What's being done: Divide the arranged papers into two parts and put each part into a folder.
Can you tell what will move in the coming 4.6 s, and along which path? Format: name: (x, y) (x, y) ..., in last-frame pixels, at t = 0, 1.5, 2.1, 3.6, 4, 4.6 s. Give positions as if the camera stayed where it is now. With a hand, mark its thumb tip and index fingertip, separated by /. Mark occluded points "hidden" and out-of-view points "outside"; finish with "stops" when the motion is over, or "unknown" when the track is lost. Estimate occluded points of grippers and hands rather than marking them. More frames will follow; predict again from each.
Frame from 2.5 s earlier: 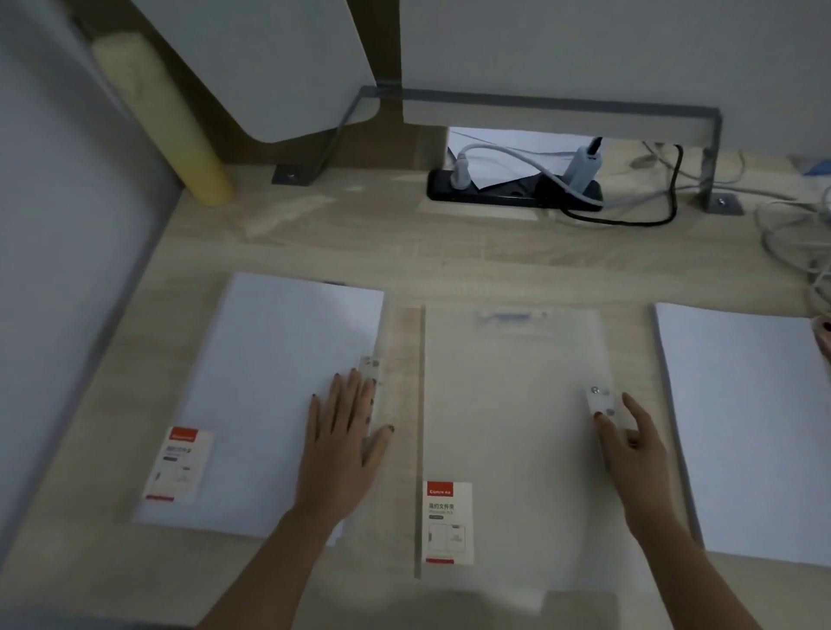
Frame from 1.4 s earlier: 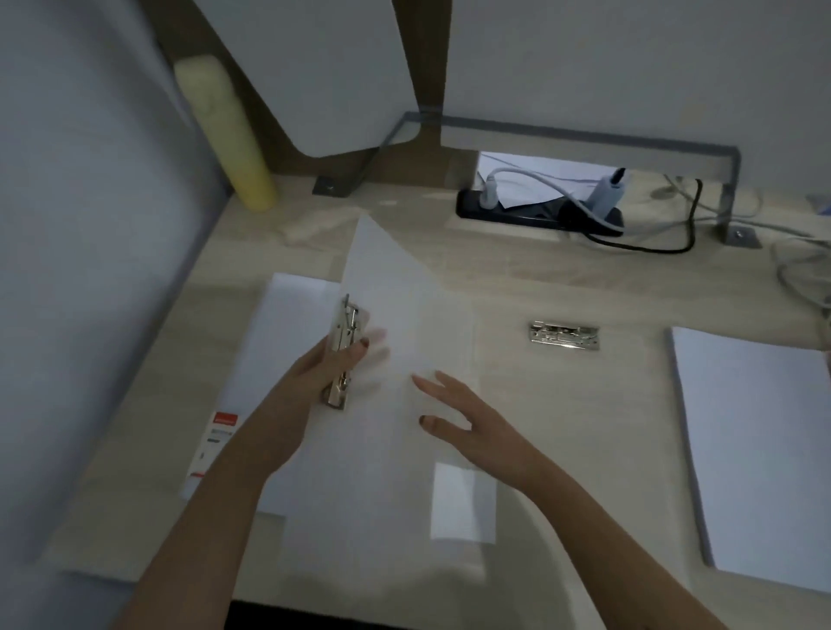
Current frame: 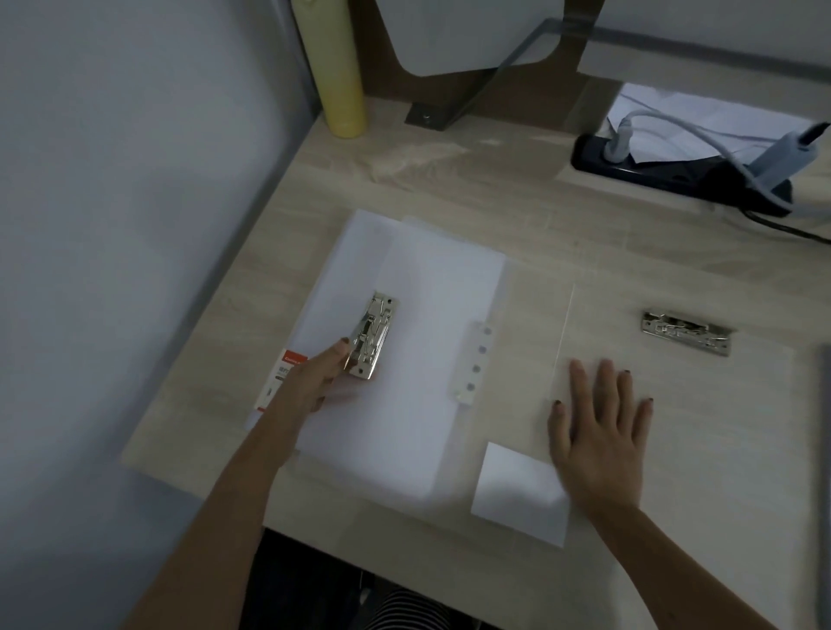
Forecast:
translucent plastic folder with metal clips: (545, 403) (526, 423) (523, 422) (512, 409) stops
stack of white paper sheets: (826, 481) (826, 481) (826, 481) (826, 481) outside (795, 484)
left hand: (353, 336)/(366, 350) (629, 357)/(603, 318) (631, 360)/(607, 313) (787, 424)/(786, 407) outside outside
right hand: (562, 405)/(581, 363) (650, 342)/(657, 302) (653, 320)/(652, 302) outside outside outside

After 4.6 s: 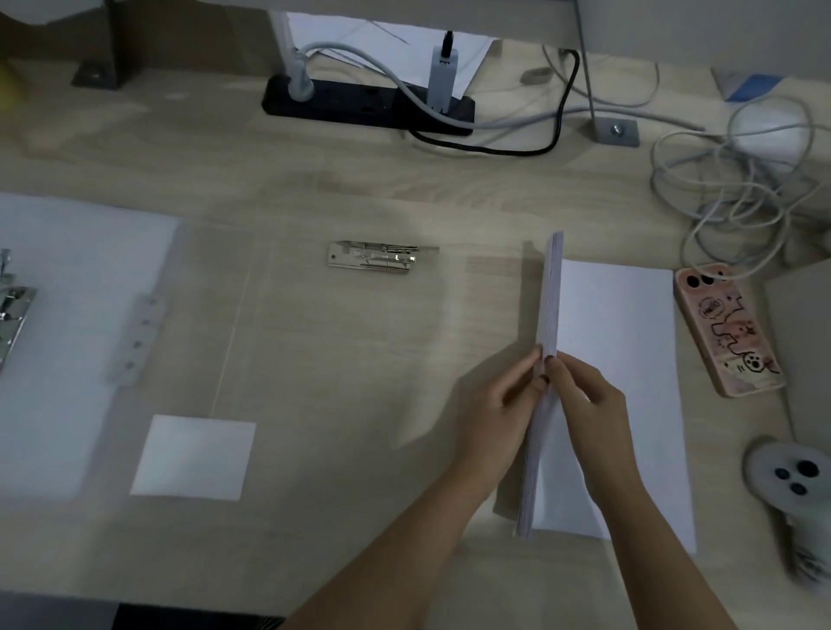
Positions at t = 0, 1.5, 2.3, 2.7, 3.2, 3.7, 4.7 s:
stack of white paper sheets: (545, 383) (592, 395) (371, 417) (378, 400) (385, 390) (383, 391) (359, 391)
left hand: (542, 378)/(544, 345) (525, 350)/(507, 338) (256, 377)/(260, 367) (245, 342)/(248, 370) (267, 339)/(257, 360) (266, 341)/(254, 362) (302, 355)/(293, 311)
right hand: (550, 361)/(540, 345) (563, 361)/(545, 353) (421, 381)/(422, 398) (420, 367)/(413, 384) (435, 347)/(425, 361) (440, 346)/(434, 370) (406, 244)/(425, 211)

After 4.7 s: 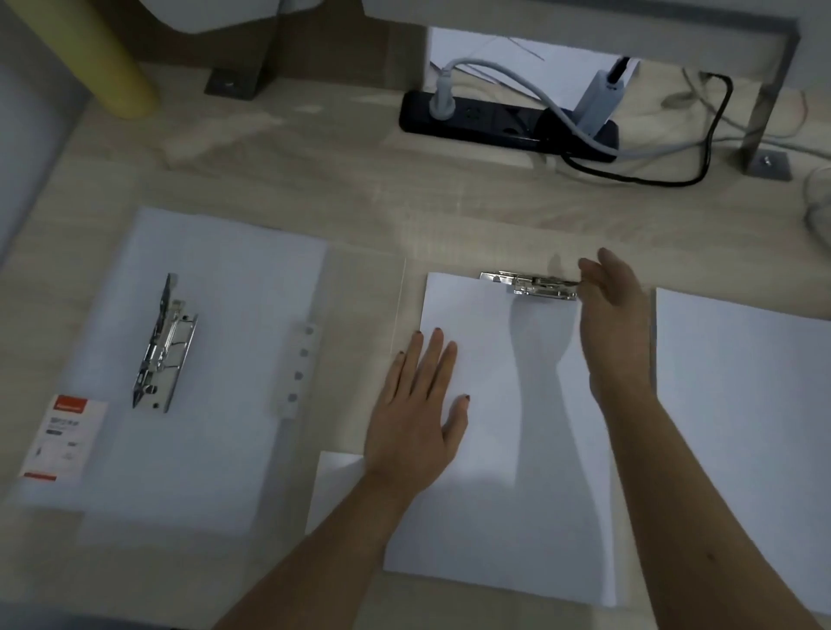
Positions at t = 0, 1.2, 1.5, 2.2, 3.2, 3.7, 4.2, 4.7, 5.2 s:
translucent plastic folder with metal clips: (357, 413) (365, 412) (363, 412) (304, 388) (304, 388) (304, 388) (431, 375) (464, 385) (469, 381)
stack of white paper sheets: (753, 435) (753, 435) (753, 435) (753, 435) outside (480, 396) (290, 397) (298, 382) (303, 381)
left hand: (460, 393)/(444, 344) (460, 395)/(448, 344) (461, 392)/(447, 340) (685, 444)/(645, 405) (741, 396)/(721, 374) (371, 360)/(382, 373) (106, 384)/(120, 367) (130, 403)/(148, 391) (131, 405)/(154, 394)
right hand: (587, 286)/(601, 250) (514, 330)/(497, 278) (511, 329)/(491, 269) (810, 465)/outside outside (558, 380)/(541, 350) (342, 379)/(349, 357) (334, 380)/(344, 359) (341, 379)/(355, 359)

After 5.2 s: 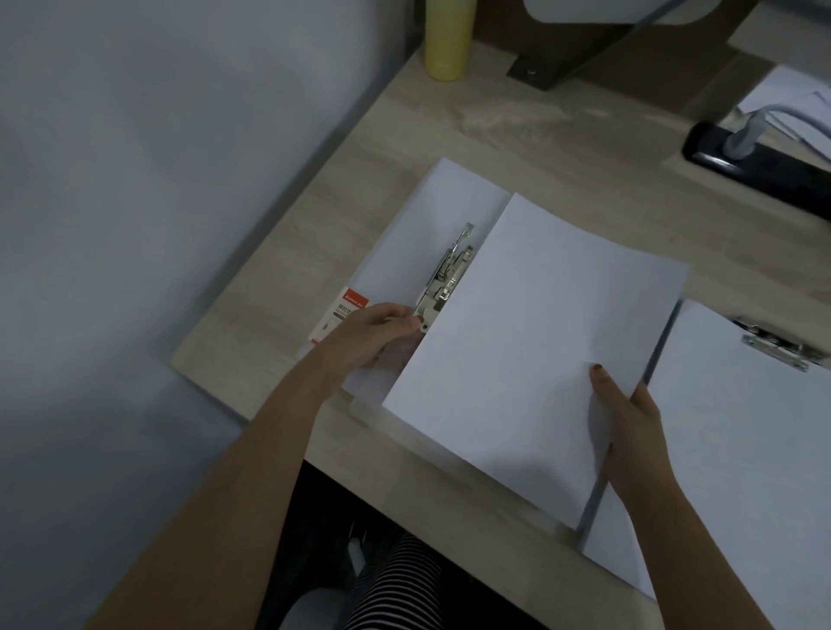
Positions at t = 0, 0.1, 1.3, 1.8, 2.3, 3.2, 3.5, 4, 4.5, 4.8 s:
translucent plastic folder with metal clips: (623, 416) (622, 415) (619, 414) (618, 408) (615, 412) (590, 392) (625, 391) (614, 420) (566, 364) (437, 319)
stack of white paper sheets: (536, 353) (534, 349) (521, 353) (520, 359) (518, 360) (583, 360) outside (742, 486) (666, 402) (466, 323)
left hand: (420, 318)/(423, 316) (419, 325)/(422, 315) (458, 236)/(481, 252) (447, 277)/(441, 282) (430, 319)/(425, 340) (573, 319)/(574, 324) outside (703, 444)/(618, 407) (626, 350)/(577, 345) (417, 260)/(390, 269)
right hand: (596, 366)/(595, 353) (591, 363)/(591, 350) (584, 371)/(588, 356) (583, 371)/(586, 357) (582, 375)/(587, 356) (596, 399)/(585, 375) outside outside (761, 485)/(763, 495) (567, 385)/(565, 379)

